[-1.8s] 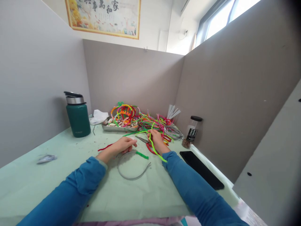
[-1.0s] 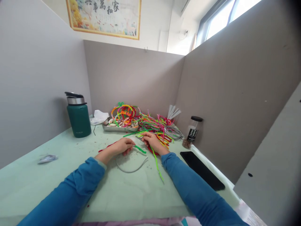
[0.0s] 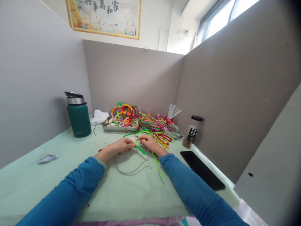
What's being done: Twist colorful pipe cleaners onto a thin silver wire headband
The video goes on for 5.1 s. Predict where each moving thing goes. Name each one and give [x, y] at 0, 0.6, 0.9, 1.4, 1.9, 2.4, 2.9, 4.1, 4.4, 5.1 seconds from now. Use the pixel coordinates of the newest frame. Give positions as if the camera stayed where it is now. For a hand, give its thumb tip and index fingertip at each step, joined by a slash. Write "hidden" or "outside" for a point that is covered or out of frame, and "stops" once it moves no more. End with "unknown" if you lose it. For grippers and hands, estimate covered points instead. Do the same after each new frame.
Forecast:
thin silver wire headband with green-wrapped end: [131, 160] [130, 161] [132, 163] [132, 162] [135, 158] [136, 157] [134, 157] [137, 160] stops
lime green pipe cleaner: [155, 158] [159, 166] [165, 173] [165, 172] [163, 172] [161, 173] [150, 183] [151, 181] [151, 185] [150, 186]
left hand: [138, 144]/[133, 148] [137, 146]/[134, 149] [139, 147]/[138, 149] [139, 147]/[138, 149] [138, 141]/[136, 143] [139, 139]/[138, 142] [139, 141]/[135, 145] [140, 145]/[135, 150] stops
right hand: [142, 141]/[137, 141] [138, 144]/[137, 145] [141, 144]/[139, 146] [141, 144]/[141, 148] [140, 143]/[140, 148] [138, 144]/[137, 149] [138, 146]/[137, 142] [140, 144]/[139, 146] [139, 145]/[139, 147] [140, 147]/[139, 148]

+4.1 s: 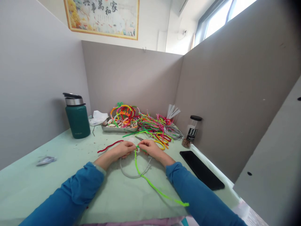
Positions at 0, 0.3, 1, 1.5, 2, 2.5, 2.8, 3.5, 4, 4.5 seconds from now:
thin silver wire headband with green-wrapped end: [135, 162] [135, 163] [135, 163] [134, 163] [131, 157] [130, 155] [129, 155] [131, 155] [132, 156] [131, 161]
lime green pipe cleaner: [150, 183] [150, 187] [149, 188] [149, 185] [150, 174] [151, 171] [148, 169] [145, 147] [147, 144] [149, 137]
left hand: [138, 147]/[134, 152] [139, 148]/[134, 152] [138, 149]/[133, 153] [139, 147]/[133, 152] [135, 141]/[132, 146] [133, 139]/[131, 144] [133, 140]/[130, 145] [133, 141]/[133, 145] [134, 138]/[131, 144] [136, 144]/[133, 149]
right hand: [139, 146]/[138, 148] [138, 147]/[138, 149] [139, 149]/[138, 149] [139, 147]/[137, 149] [138, 146]/[140, 148] [136, 155]/[129, 155] [138, 155]/[129, 154] [143, 140]/[141, 132] [148, 135]/[145, 134] [148, 136]/[147, 133]

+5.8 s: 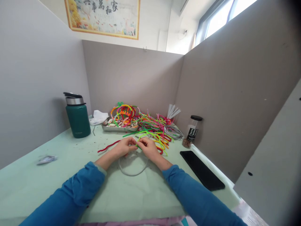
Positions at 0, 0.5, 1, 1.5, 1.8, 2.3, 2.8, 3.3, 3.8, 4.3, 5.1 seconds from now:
lime green pipe cleaner: [152, 134] [153, 140] [153, 134] [152, 133] [152, 133] [152, 132] [152, 132] [154, 135] [150, 142] [154, 142] [151, 138]
left hand: [138, 147]/[137, 145] [137, 143]/[136, 145] [137, 142]/[136, 144] [137, 142]/[135, 144] [138, 143]/[136, 145] [138, 144]/[136, 144] [138, 144]/[135, 144] [137, 144]/[135, 145] [137, 144]/[135, 146] [136, 145]/[138, 144] [136, 141]/[136, 142]
right hand: [138, 142]/[139, 145] [138, 144]/[138, 147] [138, 144]/[137, 147] [138, 145]/[137, 145] [138, 145]/[139, 147] [139, 145]/[140, 147] [139, 146]/[140, 148] [137, 146]/[138, 149] [136, 148]/[137, 152] [138, 142]/[138, 147] [142, 139]/[140, 140]

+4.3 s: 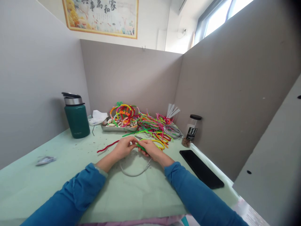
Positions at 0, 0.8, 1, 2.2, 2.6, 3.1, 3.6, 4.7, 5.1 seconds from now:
lime green pipe cleaner: [154, 142] [151, 138] [153, 139] [161, 154] [161, 154] [161, 154] [159, 152] [149, 162] [150, 162]
right hand: [138, 142]/[138, 147] [142, 139]/[140, 140] [142, 141]/[140, 140] [139, 145]/[138, 150] [138, 146]/[138, 151] [139, 147]/[139, 152] [138, 148]/[139, 153] [140, 142]/[140, 149] [140, 141]/[140, 147]

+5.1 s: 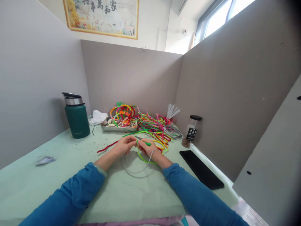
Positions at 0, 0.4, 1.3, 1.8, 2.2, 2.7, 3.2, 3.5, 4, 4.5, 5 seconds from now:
thin silver wire headband with green-wrapped end: [137, 158] [136, 158] [136, 157] [135, 157] [135, 158] [135, 153] [134, 151] [133, 152] [132, 151] stops
lime green pipe cleaner: [149, 163] [149, 161] [149, 162] [148, 162] [148, 162] [147, 159] [147, 151] [148, 154] [150, 142] [149, 137] [143, 133]
left hand: [138, 142]/[137, 142] [138, 141]/[137, 143] [137, 140]/[137, 143] [137, 141]/[136, 143] [138, 141]/[137, 144] [135, 137]/[134, 139] [133, 137]/[132, 139] [133, 137]/[132, 139] [132, 136]/[131, 138] stops
right hand: [140, 141]/[139, 147] [140, 141]/[138, 147] [138, 143]/[139, 147] [136, 145]/[138, 149] [137, 146]/[138, 150] [136, 148]/[137, 153] [139, 146]/[139, 148] [141, 143]/[140, 148] [143, 145]/[143, 147] [146, 141]/[144, 142] [138, 139]/[140, 140]

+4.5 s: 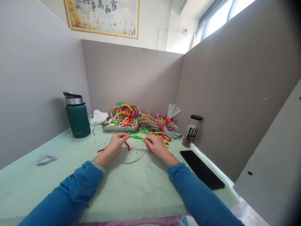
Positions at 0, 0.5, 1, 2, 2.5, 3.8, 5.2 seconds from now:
thin silver wire headband with green-wrapped end: [131, 151] [130, 151] [127, 152] [133, 155] [133, 155] [132, 155] [131, 157]
lime green pipe cleaner: [150, 136] [143, 132] [146, 136] [150, 144] [148, 142] [149, 133] [148, 133]
right hand: [146, 140]/[144, 142] [138, 138]/[140, 140] [126, 152]/[130, 152] [135, 142]/[134, 141] [136, 142]/[135, 143] stops

